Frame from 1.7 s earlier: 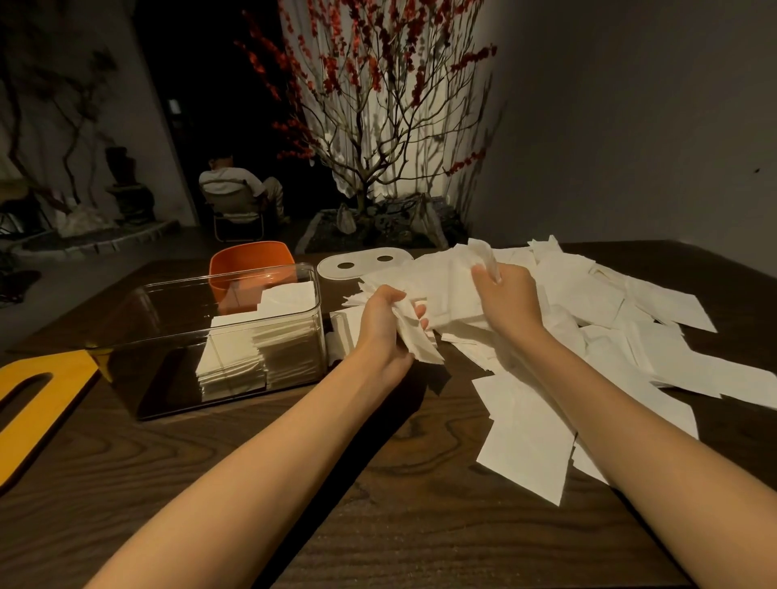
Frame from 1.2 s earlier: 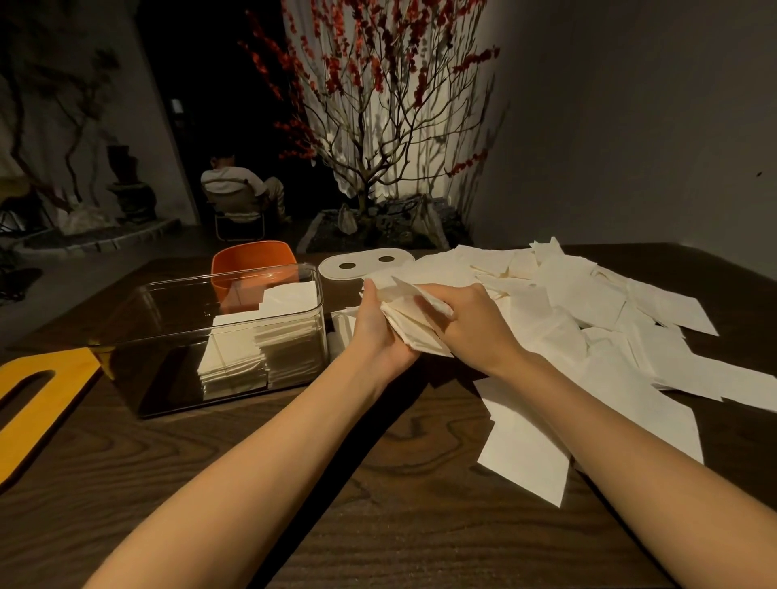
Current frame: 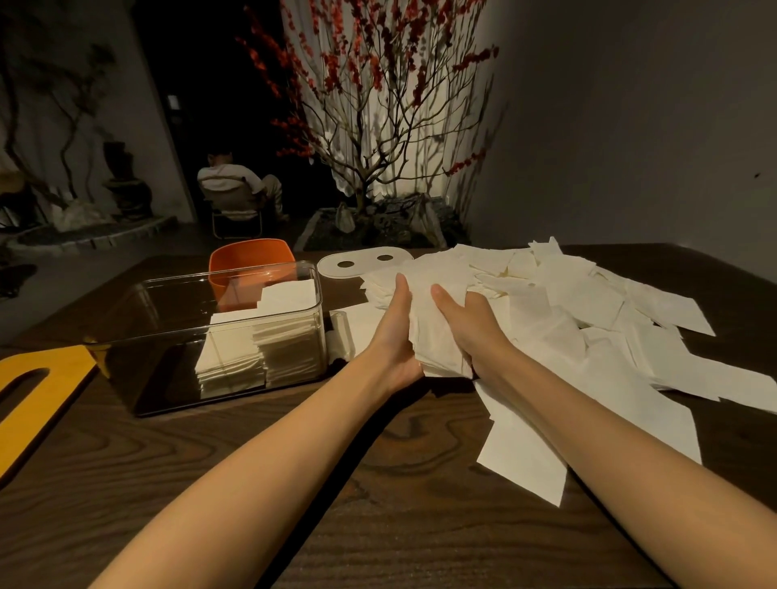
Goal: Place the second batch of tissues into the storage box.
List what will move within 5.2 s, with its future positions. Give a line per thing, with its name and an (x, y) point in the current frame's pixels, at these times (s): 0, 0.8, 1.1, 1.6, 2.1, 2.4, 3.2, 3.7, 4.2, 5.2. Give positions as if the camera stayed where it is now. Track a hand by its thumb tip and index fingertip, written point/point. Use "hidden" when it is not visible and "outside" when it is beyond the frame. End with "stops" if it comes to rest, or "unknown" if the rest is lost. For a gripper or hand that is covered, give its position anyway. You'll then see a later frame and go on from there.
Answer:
stack of white tissues: (435, 334) (435, 349) (438, 363) (437, 359) (408, 347) (422, 340) (399, 331) (410, 330) (416, 329) (430, 337)
left hand: (415, 275)/(461, 293) (460, 343)/(473, 340) (458, 363)/(469, 367) (459, 361)/(456, 365) (429, 330)/(455, 317) (436, 306)/(446, 304) (410, 303)/(419, 300) (419, 306)/(428, 304) (419, 304)/(428, 301) (431, 309)/(444, 311)
right hand: (429, 275)/(442, 290) (440, 284)/(433, 305) (430, 304)/(421, 307) (435, 310)/(430, 311) (469, 261)/(461, 267) (430, 274)/(425, 283) (454, 306)/(445, 296) (461, 345)/(465, 305) (472, 290)/(479, 276) (481, 261)/(461, 262)

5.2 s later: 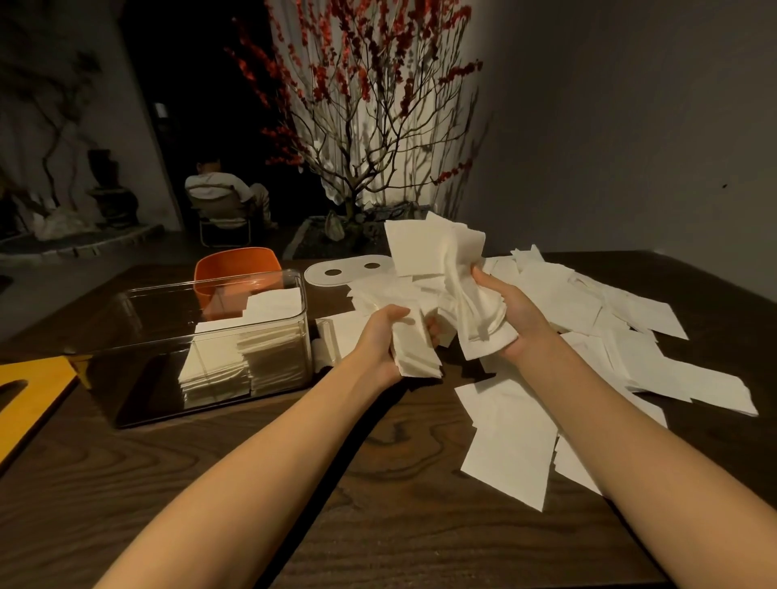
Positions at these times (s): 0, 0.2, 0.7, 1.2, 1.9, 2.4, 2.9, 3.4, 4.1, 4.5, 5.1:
stack of white tissues: (414, 344) (426, 338) (419, 339) (419, 352) (416, 352) (410, 345) (412, 342) (407, 334) (400, 328) (412, 341) (413, 342)
left hand: (415, 316)/(428, 318) (433, 298)/(457, 299) (415, 293)/(440, 303) (430, 332)/(433, 331) (424, 335)/(434, 333) (416, 327)/(431, 319) (421, 319)/(420, 316) (409, 308)/(411, 306) (395, 294)/(411, 297) (416, 302)/(418, 314) (416, 308)/(420, 311)
right hand: (462, 269)/(443, 270) (453, 282)/(440, 285) (455, 308)/(451, 311) (456, 311)/(454, 312) (453, 318)/(452, 317) (460, 307)/(462, 310) (456, 318)/(470, 311) (451, 316)/(458, 315) (455, 308)/(463, 311) stops

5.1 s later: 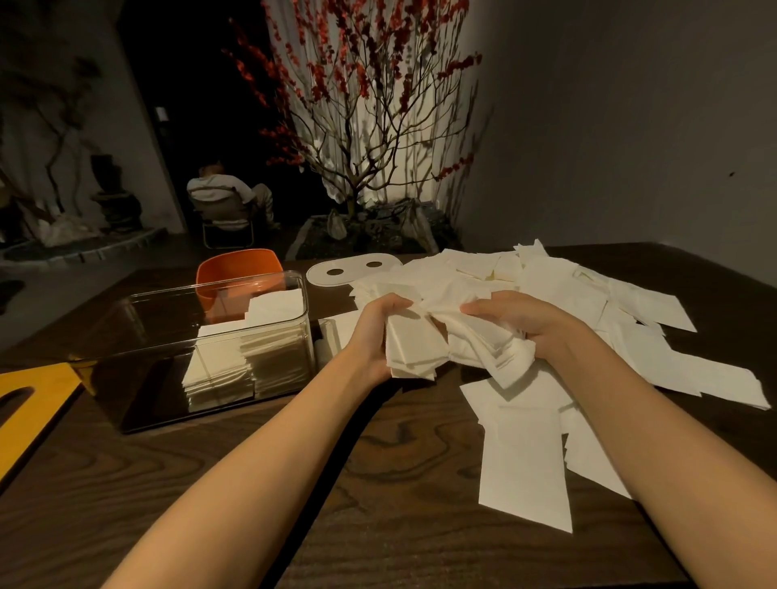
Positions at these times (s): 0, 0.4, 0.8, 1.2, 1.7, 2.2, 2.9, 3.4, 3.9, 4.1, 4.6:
stack of white tissues: (416, 341) (412, 342) (410, 339) (389, 330) (436, 333) (429, 330) (408, 323) (408, 321) (413, 327) (416, 326) (421, 328)
left hand: (419, 307)/(422, 309) (416, 303)/(421, 306) (416, 295)/(429, 297) (389, 290)/(400, 299) (428, 272)/(411, 298) (422, 270)/(437, 292) (387, 280)/(411, 296) (390, 283)/(414, 291) (408, 283)/(420, 296) (419, 277)/(433, 294) (424, 300)/(430, 302)
right hand: (458, 308)/(468, 309) (451, 317)/(457, 322) (440, 317)/(438, 320) (449, 304)/(453, 309) (431, 292)/(431, 313) (417, 279)/(399, 304) (400, 334)/(392, 303) (436, 294)/(424, 302) (417, 292)/(402, 293) (418, 278)/(391, 296) (422, 290)/(413, 305)

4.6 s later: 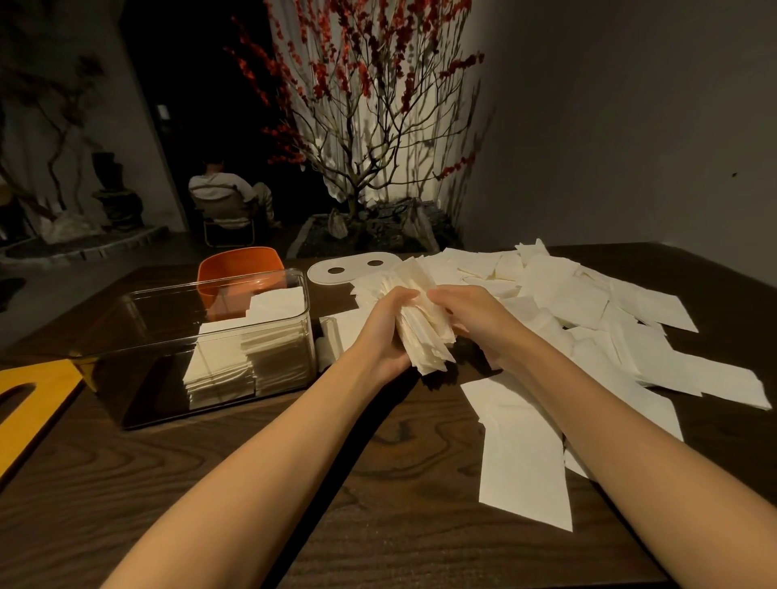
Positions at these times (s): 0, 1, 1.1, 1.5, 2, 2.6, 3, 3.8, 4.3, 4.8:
stack of white tissues: (422, 325) (402, 326) (400, 324) (432, 325) (421, 323) (414, 323) (397, 323) (418, 328) (419, 335) (404, 325)
left hand: (426, 297)/(431, 299) (392, 287)/(402, 297) (391, 281)/(398, 291) (444, 273)/(412, 283) (417, 266)/(440, 291) (402, 265)/(432, 292) (380, 269)/(415, 294) (405, 274)/(434, 293) (418, 280)/(443, 296) (386, 272)/(426, 297)
right hand: (424, 288)/(414, 303) (469, 276)/(459, 279) (471, 280)/(463, 284) (442, 267)/(426, 291) (410, 306)/(403, 311) (419, 300)/(404, 306) (409, 322)/(397, 299) (432, 284)/(432, 313) (411, 313)/(408, 281) (415, 313)/(400, 289)

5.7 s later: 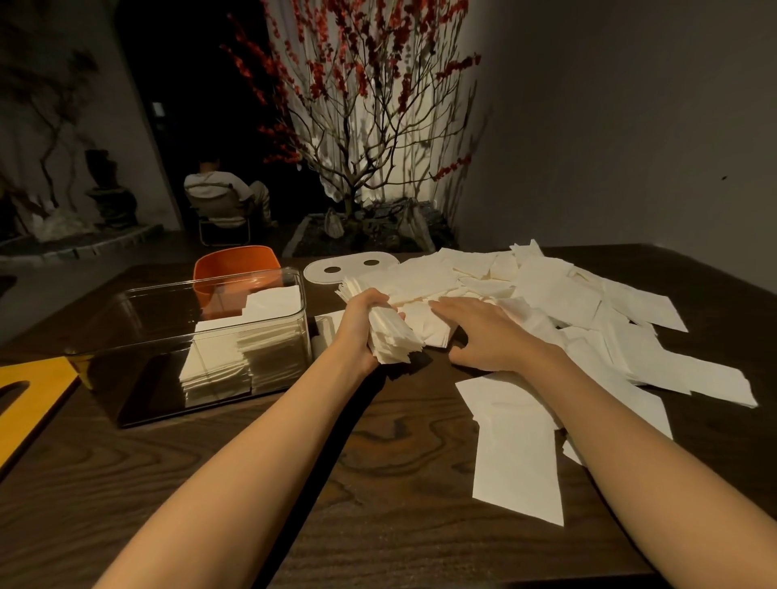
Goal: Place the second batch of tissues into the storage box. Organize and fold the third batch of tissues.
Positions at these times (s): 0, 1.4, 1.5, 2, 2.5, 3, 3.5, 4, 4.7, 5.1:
stack of white tissues: (388, 328) (424, 331) (426, 333) (424, 335) (393, 322) (412, 350) (407, 347) (405, 349) stops
left hand: (394, 302)/(391, 304) (404, 269)/(444, 294) (425, 276)/(445, 295) (438, 303)/(443, 307) (383, 303)/(387, 296) (414, 363)/(378, 316) (411, 352)/(366, 303) (408, 361)/(359, 290) (418, 357)/(399, 301) (405, 381)/(371, 305)
right hand: (446, 348)/(430, 298) (438, 283)/(423, 297) (434, 279)/(422, 294) (428, 289)/(419, 304) (407, 340)/(408, 325) (442, 314)/(427, 309) (440, 297)/(422, 300) (431, 305)/(423, 302) (422, 307)/(415, 310) (433, 302)/(412, 313)

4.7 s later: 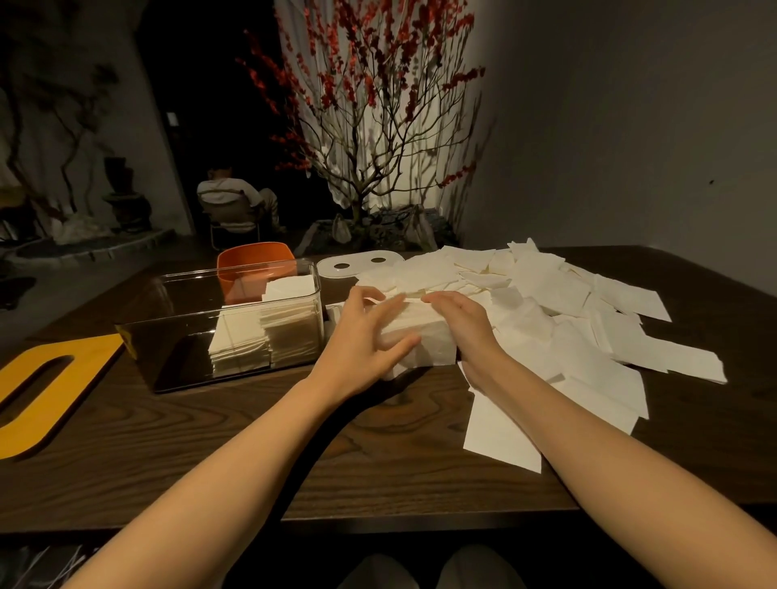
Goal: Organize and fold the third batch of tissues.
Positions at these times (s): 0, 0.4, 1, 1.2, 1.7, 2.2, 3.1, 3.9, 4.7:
stack of white tissues: (413, 334) (412, 334) (413, 333) (412, 336) (410, 338) (409, 337) (316, 270) (295, 281) (291, 300)
left hand: (420, 334)/(404, 287) (408, 358)/(378, 293) (418, 339)/(405, 294) (407, 350)/(400, 304) (411, 354)/(392, 300) (415, 333)/(411, 310) (317, 242)/(291, 268) (282, 276)/(262, 268) (307, 290)/(312, 273)
right hand: (424, 293)/(418, 296) (434, 288)/(415, 298) (415, 339)/(446, 267) (417, 344)/(425, 293) (414, 352)/(420, 311) (412, 324)/(408, 320) (346, 258)/(342, 275) (311, 275)/(314, 262) (313, 271)/(317, 257)

